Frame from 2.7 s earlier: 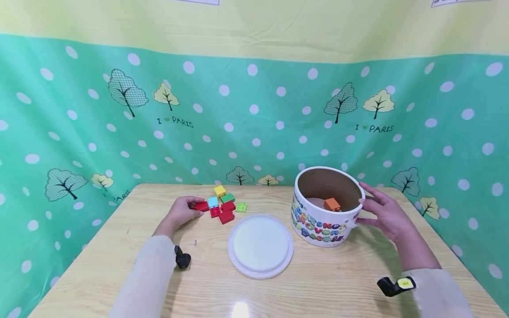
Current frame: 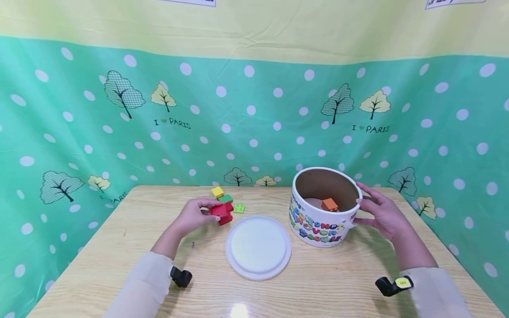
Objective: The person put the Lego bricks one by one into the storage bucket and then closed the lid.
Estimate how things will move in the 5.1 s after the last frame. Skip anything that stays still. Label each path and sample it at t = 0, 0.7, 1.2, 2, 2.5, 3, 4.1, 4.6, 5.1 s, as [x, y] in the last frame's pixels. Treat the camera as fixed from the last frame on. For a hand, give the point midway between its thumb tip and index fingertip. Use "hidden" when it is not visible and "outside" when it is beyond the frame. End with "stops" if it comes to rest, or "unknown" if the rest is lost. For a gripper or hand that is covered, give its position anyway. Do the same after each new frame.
red Lego brick: [218, 211] [237, 210] [250, 212] [282, 205] [301, 195] [308, 192] [314, 201] stops
left hand: [217, 213] [236, 213] [249, 215] [282, 207] [301, 199] [308, 195] [292, 186] [270, 192] [244, 198]

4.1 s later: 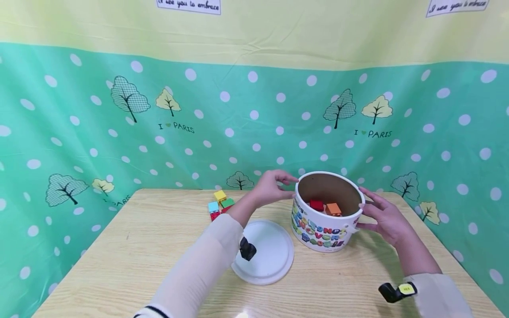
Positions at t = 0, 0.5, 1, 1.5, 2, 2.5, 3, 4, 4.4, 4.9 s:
red Lego brick: hidden hidden [228, 222] [228, 222] [228, 222] [227, 220] [226, 221] [231, 217] [237, 217] [247, 216]
left hand: [295, 189] [273, 195] [247, 201] [227, 202] [222, 216] [223, 221] [222, 223] [230, 219] [235, 220] [245, 218]

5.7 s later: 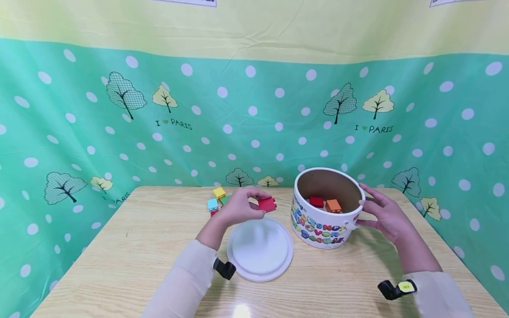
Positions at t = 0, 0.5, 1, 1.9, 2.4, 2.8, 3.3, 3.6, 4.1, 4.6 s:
red Lego brick: [267, 205] [278, 198] [296, 191] [315, 182] hidden hidden hidden hidden hidden hidden
left hand: [264, 207] [276, 199] [294, 194] [315, 183] [289, 182] [263, 190] [232, 198] [219, 203] [207, 213] [209, 215]

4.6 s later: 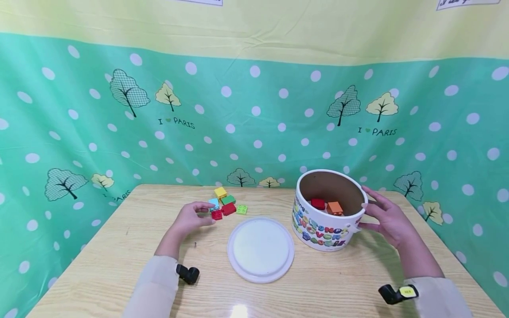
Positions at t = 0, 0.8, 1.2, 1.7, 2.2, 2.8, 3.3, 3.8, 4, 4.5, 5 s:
red Lego brick: [217, 215] [218, 217] [218, 217] [229, 211] [233, 209] [248, 210] [266, 214] [288, 206] [295, 203] [307, 193] [313, 194]
left hand: [211, 215] [215, 219] [216, 218] [224, 214] [231, 212] [244, 213] [261, 217] [285, 207] [292, 204] [304, 195] [310, 196]

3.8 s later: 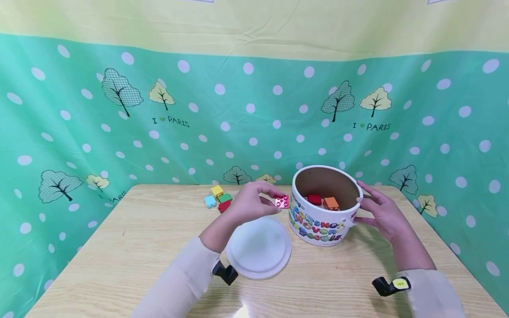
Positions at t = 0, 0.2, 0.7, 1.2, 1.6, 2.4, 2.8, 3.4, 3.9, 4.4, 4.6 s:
red Lego brick: [282, 202] [289, 198] [302, 189] [307, 189] [311, 192] hidden hidden hidden hidden hidden hidden
left hand: [281, 204] [288, 200] [300, 191] [306, 192] [309, 185] [288, 183] [275, 184] [256, 187] [236, 195] [215, 199] [209, 199]

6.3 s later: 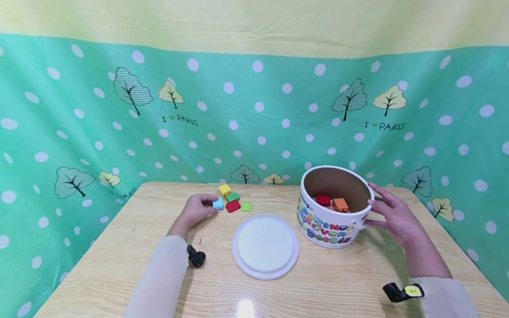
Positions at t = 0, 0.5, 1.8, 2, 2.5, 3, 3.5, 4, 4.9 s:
light blue Lego brick: [218, 203] [215, 205] [229, 205] [233, 205] [243, 204] [256, 202] [275, 203] [292, 196] [316, 191]
left hand: [214, 206] [212, 208] [225, 207] [227, 208] [239, 207] [252, 205] [272, 205] [290, 199] [314, 193]

